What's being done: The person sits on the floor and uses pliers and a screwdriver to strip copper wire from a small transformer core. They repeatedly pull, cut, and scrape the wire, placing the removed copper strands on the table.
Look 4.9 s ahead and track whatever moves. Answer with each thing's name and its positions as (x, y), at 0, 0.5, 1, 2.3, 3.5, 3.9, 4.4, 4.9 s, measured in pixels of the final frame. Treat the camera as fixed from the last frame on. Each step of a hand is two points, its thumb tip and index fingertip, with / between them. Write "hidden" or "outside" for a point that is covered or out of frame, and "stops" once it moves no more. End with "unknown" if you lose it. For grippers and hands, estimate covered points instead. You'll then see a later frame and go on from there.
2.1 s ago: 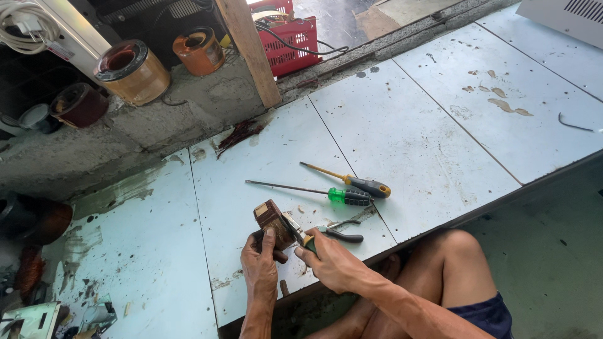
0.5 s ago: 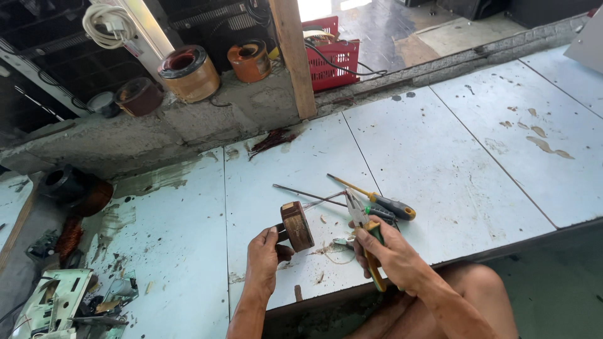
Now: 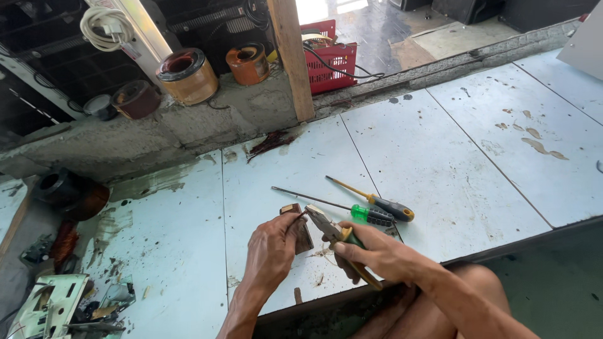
green and yellow combination pliers: (343, 241) (354, 228) hidden hidden (330, 229) stops
short copper wire strand: (301, 216) (280, 225) (301, 220) (312, 234) (321, 251) (320, 252) (321, 244) (328, 249)
left hand: (300, 222)/(305, 219) (283, 230)/(290, 234) (298, 229)/(312, 231) (302, 239)/(298, 251) (294, 248)/(311, 246) (286, 247)/(299, 253) (298, 252)/(312, 256) (291, 255)/(308, 263)
right hand: (334, 245)/(330, 242) (358, 242)/(355, 220) (303, 223)/(295, 193) (311, 256)/(307, 226) (326, 262)/(339, 281) (336, 266)/(348, 279) (337, 234)/(340, 259) (358, 259)/(349, 269)

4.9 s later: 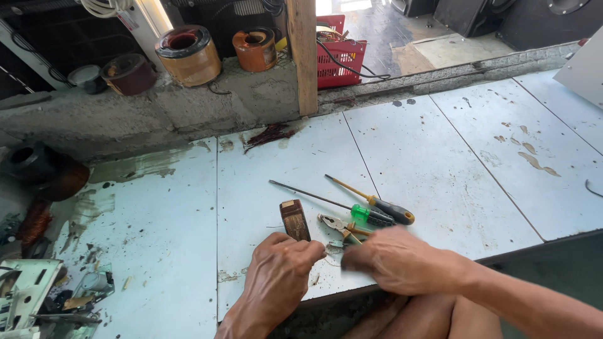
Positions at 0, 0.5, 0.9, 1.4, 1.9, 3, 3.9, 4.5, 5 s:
small brown transformer coil: (295, 222) (295, 222) (295, 222) (295, 222) (295, 222) (298, 234) (301, 246) stops
small black-handled wire cutters: hidden hidden hidden (350, 249) (350, 249) (350, 249) (344, 286) (324, 297) (318, 280)
short copper wire strand: (333, 250) (330, 252) (335, 243) (302, 187) (282, 154) hidden hidden hidden hidden
left hand: (293, 253)/(311, 263) (299, 258)/(312, 263) (324, 261)/(337, 266) (308, 248)/(304, 219) (279, 217)/(245, 222) (289, 230)/(266, 219) (290, 239)/(278, 220) (289, 235)/(281, 214) (290, 236)/(285, 216)
right hand: (365, 262)/(354, 271) (355, 260)/(353, 277) (355, 229)/(339, 226) (344, 238)/(348, 250) (296, 154)/(296, 160) (362, 231)/(346, 222) (336, 286)/(325, 264) (316, 292)/(307, 288) (310, 278)/(303, 283)

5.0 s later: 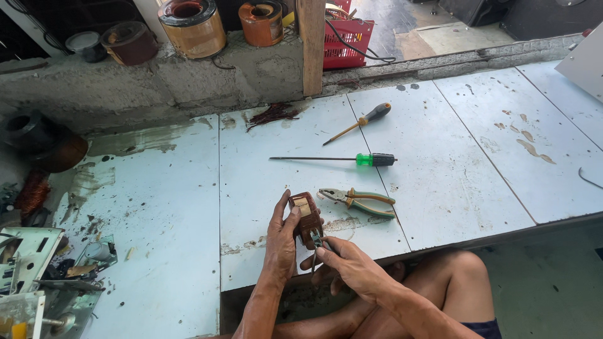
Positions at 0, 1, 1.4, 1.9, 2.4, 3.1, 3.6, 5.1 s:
small black-handled wire cutters: (323, 250) (329, 239) (324, 234) (330, 241) (335, 232) (351, 227) stops
long screwdriver with green and black handle: (356, 159) (356, 159) (356, 159) (356, 159) (356, 159) (363, 155) (418, 174) hidden
right hand: (315, 248)/(308, 253) (321, 239)/(325, 252) (318, 238)/(330, 242) (319, 239)/(326, 254) (323, 231)/(334, 245) (361, 169)/(351, 150) (414, 186)/(419, 180) (359, 119)/(360, 131)

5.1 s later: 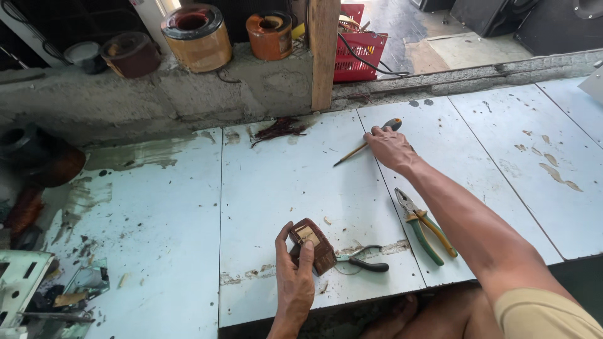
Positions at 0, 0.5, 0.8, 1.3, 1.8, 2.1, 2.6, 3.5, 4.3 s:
small black-handled wire cutters: (361, 259) (361, 259) (361, 259) (361, 259) (361, 259) (357, 258) (340, 275) (319, 279) (364, 252)
yellow and gray screwdriver: (373, 140) (464, 170) (453, 192) (458, 194) (460, 209) stops
left hand: (307, 242)/(294, 223) (307, 242)/(294, 222) (305, 242)/(293, 223) (307, 243)/(294, 223) (307, 244)/(294, 226) (300, 239)/(295, 218) (300, 238)/(287, 216) (296, 235)/(288, 215) (301, 240)/(288, 217)
right hand: (371, 139)/(371, 150) (455, 171)/(462, 181) (449, 193)/(448, 187) (447, 202)/(455, 188) (402, 230)/(397, 208) (355, 269)/(358, 254) (323, 271)/(322, 256) (309, 278)/(306, 264) (358, 251)/(345, 243)

